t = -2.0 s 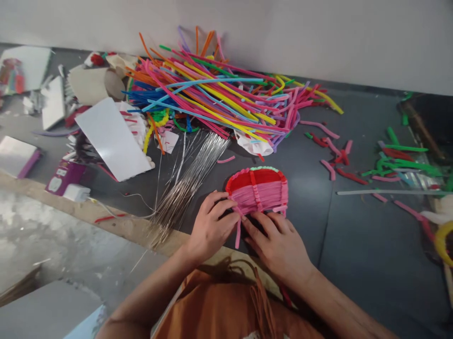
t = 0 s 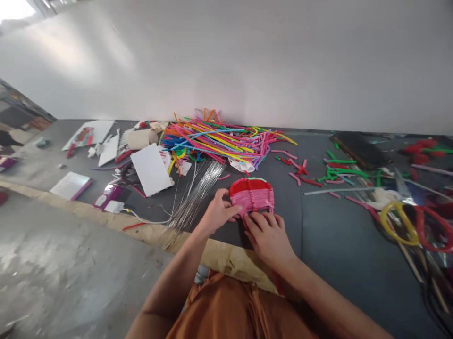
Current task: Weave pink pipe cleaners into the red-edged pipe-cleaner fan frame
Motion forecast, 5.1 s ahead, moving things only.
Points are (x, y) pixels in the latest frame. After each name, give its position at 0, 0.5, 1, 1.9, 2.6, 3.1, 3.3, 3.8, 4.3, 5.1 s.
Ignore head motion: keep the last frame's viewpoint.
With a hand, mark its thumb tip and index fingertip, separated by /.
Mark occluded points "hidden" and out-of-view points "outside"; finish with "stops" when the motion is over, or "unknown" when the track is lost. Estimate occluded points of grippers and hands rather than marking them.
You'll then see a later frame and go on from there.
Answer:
pink and red pipe-cleaner fan: (251, 199) (258, 190) (258, 172) (284, 186) (269, 171) (275, 164) (278, 162) (277, 162) (274, 163) (251, 174)
pink pipe cleaner: (242, 213) (250, 209) (249, 189) (288, 203) (279, 191) (259, 191) (259, 191) (263, 190) (267, 188) (262, 180)
left hand: (240, 205)/(232, 196) (250, 205)/(244, 194) (248, 189)/(242, 180) (271, 201)/(267, 192) (260, 186)/(253, 176) (258, 181)/(253, 172) (260, 186)/(255, 178) (264, 187)/(260, 185) (265, 182)/(265, 185) (257, 186)/(254, 191)
right hand: (248, 230)/(243, 216) (256, 224)/(251, 210) (297, 200)/(293, 195) (281, 209)/(284, 218) (285, 203)/(277, 200) (280, 201)/(274, 199) (282, 201)/(276, 199) (279, 200)/(274, 200) (277, 200)/(273, 202) (284, 197)/(280, 198)

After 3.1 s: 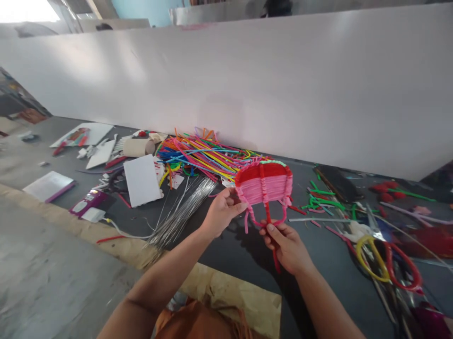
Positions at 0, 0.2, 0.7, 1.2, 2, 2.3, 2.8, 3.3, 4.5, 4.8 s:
pink and red pipe-cleaner fan: (264, 189) (266, 188) (266, 188) (263, 188) (241, 196) (235, 209) (234, 212) (232, 211) (268, 197) (271, 198)
pink pipe cleaner: (247, 215) (247, 215) (251, 213) (255, 212) (251, 204) (244, 220) (239, 225) (238, 224) (270, 214) (264, 217)
left hand: (247, 204)/(243, 194) (248, 210)/(245, 201) (252, 211)/(248, 208) (254, 206)/(253, 209) (245, 209)/(242, 213) (234, 229)/(233, 229) (229, 238)/(228, 233) (226, 232)/(226, 232) (254, 216)/(247, 220) (257, 212)/(251, 215)
right hand: (266, 226)/(261, 224) (267, 226)/(263, 224) (265, 225)/(261, 224) (264, 225)/(259, 227) (270, 223)/(267, 223) (237, 233)/(233, 234) (235, 231)/(234, 237) (234, 237)/(229, 240) (265, 235)/(259, 233) (266, 236)/(260, 231)

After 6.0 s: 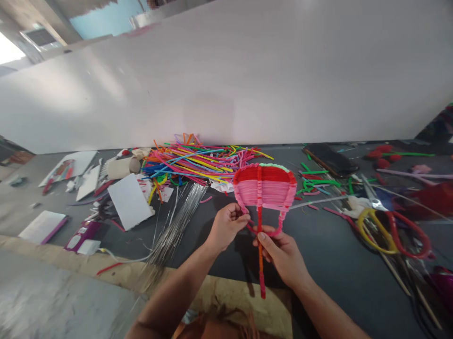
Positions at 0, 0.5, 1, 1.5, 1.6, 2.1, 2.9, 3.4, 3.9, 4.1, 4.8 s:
pink and red pipe-cleaner fan: (263, 193) (258, 194) (254, 195) (256, 197) (256, 197) (254, 196) (255, 195) (252, 197) (241, 205) stops
pink pipe cleaner: (248, 220) (244, 216) (241, 216) (238, 221) (239, 221) (241, 224) (242, 222) (256, 221) (269, 220) (280, 217) (275, 213)
left hand: (252, 217)/(248, 214) (249, 219)/(245, 217) (248, 218)/(243, 217) (244, 226)/(239, 225) (245, 226)/(240, 225) (239, 233)/(245, 228) (247, 229)/(247, 231) (245, 224)/(248, 217) (237, 214)/(246, 213) stops
right hand: (259, 234)/(254, 231) (263, 234)/(256, 232) (260, 236)/(255, 234) (256, 241)/(252, 240) (255, 241)/(251, 240) (257, 237)/(253, 236) (260, 235)/(255, 234) (254, 241)/(248, 242) (264, 224)/(261, 219) (269, 218)/(266, 215) (269, 218)/(269, 217)

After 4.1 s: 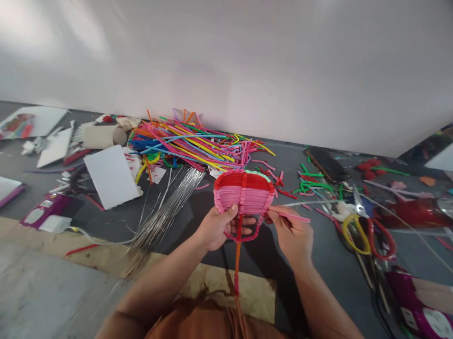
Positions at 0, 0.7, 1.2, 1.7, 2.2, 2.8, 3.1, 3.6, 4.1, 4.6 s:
pink and red pipe-cleaner fan: (243, 198) (244, 197) (248, 199) (253, 201) (251, 197) (255, 197) (256, 197) (256, 196) (252, 195) (258, 199)
pink pipe cleaner: (282, 213) (276, 209) (260, 223) (260, 222) (257, 215) hidden hidden hidden hidden hidden
left hand: (240, 205)/(246, 207) (242, 205)/(247, 207) (246, 209)/(252, 211) (259, 222)/(257, 214) (255, 217)/(249, 220) (254, 218)/(248, 219) (252, 215)/(249, 215) (252, 211)/(247, 212) (249, 209)/(245, 212) (252, 213)/(249, 214)

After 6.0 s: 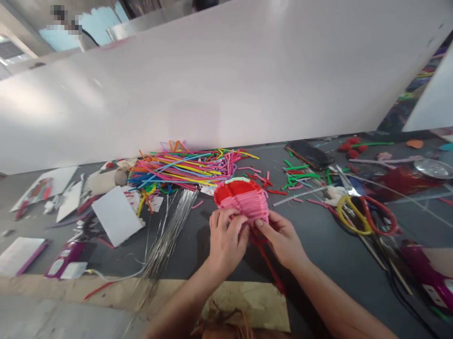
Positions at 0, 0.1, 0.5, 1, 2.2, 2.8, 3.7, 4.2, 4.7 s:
left hand: (244, 225)/(247, 221) (246, 226)/(248, 222) (256, 241)/(250, 217) (224, 213)/(230, 213) (231, 213)/(231, 212) (246, 236)/(247, 213) (236, 222)/(236, 219) (236, 218)/(234, 217) (238, 227)/(238, 217)
right hand: (257, 221)/(254, 220) (259, 219)/(257, 221) (259, 224)/(254, 213) (266, 222)/(261, 214) (258, 220)/(252, 221) (255, 230)/(251, 227) (254, 219)/(253, 217) (252, 223)/(252, 216) (254, 223)/(254, 216)

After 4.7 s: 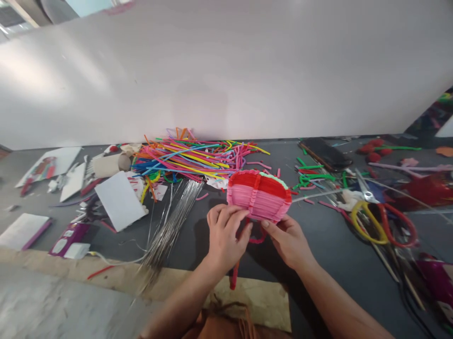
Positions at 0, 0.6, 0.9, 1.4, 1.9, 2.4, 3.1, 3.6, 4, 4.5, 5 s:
pink and red pipe-cleaner fan: (256, 201) (256, 198) (256, 197) (255, 198) (242, 240) (244, 254) (248, 249) (249, 247) (247, 246) (242, 240) (246, 239)
pink pipe cleaner: hidden (249, 224) (251, 219) (260, 211) (261, 250) (262, 296) (270, 294) (260, 285) (265, 295) (252, 272) hidden
left hand: (246, 224)/(246, 214) (249, 226)/(248, 220) (242, 224)/(247, 213) (245, 229)/(253, 208) (231, 263)/(236, 258) (246, 302)/(250, 286) (244, 299)/(251, 281) (245, 300)/(255, 284) (245, 300)/(253, 280) (232, 290)/(250, 276) (238, 292)/(251, 279)
right hand: (263, 222)/(263, 214) (264, 220)/(264, 211) (263, 220)/(265, 206) (265, 217)/(272, 198) (252, 260)/(253, 261) (262, 292)/(254, 293) (268, 288)/(258, 288) (260, 286)/(252, 282) (261, 285)/(253, 284) (257, 273)/(252, 272) (252, 268)/(250, 267)

